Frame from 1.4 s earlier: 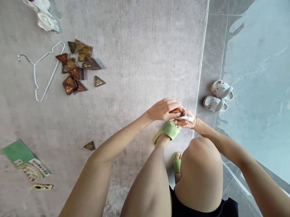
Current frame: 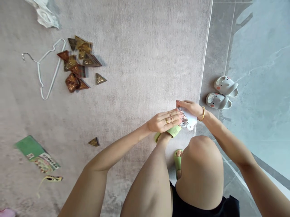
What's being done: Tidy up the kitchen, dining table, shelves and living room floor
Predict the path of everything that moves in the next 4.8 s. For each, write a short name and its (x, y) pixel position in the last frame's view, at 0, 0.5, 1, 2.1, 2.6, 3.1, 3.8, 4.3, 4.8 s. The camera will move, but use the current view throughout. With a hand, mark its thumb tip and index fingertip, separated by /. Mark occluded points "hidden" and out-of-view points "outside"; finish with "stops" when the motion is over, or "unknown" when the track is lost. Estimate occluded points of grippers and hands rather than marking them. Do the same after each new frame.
small white round case with clip: (188, 119) (176, 108) (177, 108) (170, 106) (119, 147) (84, 151) (78, 103) outside hidden
pair of grey children's slippers: (222, 93) (222, 93) (222, 93) (223, 91) (166, 109) (22, 155) (43, 104) hidden hidden
brown triangular tile: (94, 142) (94, 142) (94, 142) (94, 142) (94, 142) (89, 136) (67, 85) hidden hidden
left hand: (176, 124)/(184, 125) (172, 102)/(176, 92) (174, 100)/(177, 101) (167, 96)/(167, 102) (110, 140)/(111, 139) (74, 146)/(76, 143) (63, 94)/(64, 91) unknown
right hand: (173, 101)/(177, 109) (175, 90)/(178, 95) (178, 87)/(178, 90) (221, 90)/(224, 90) unknown

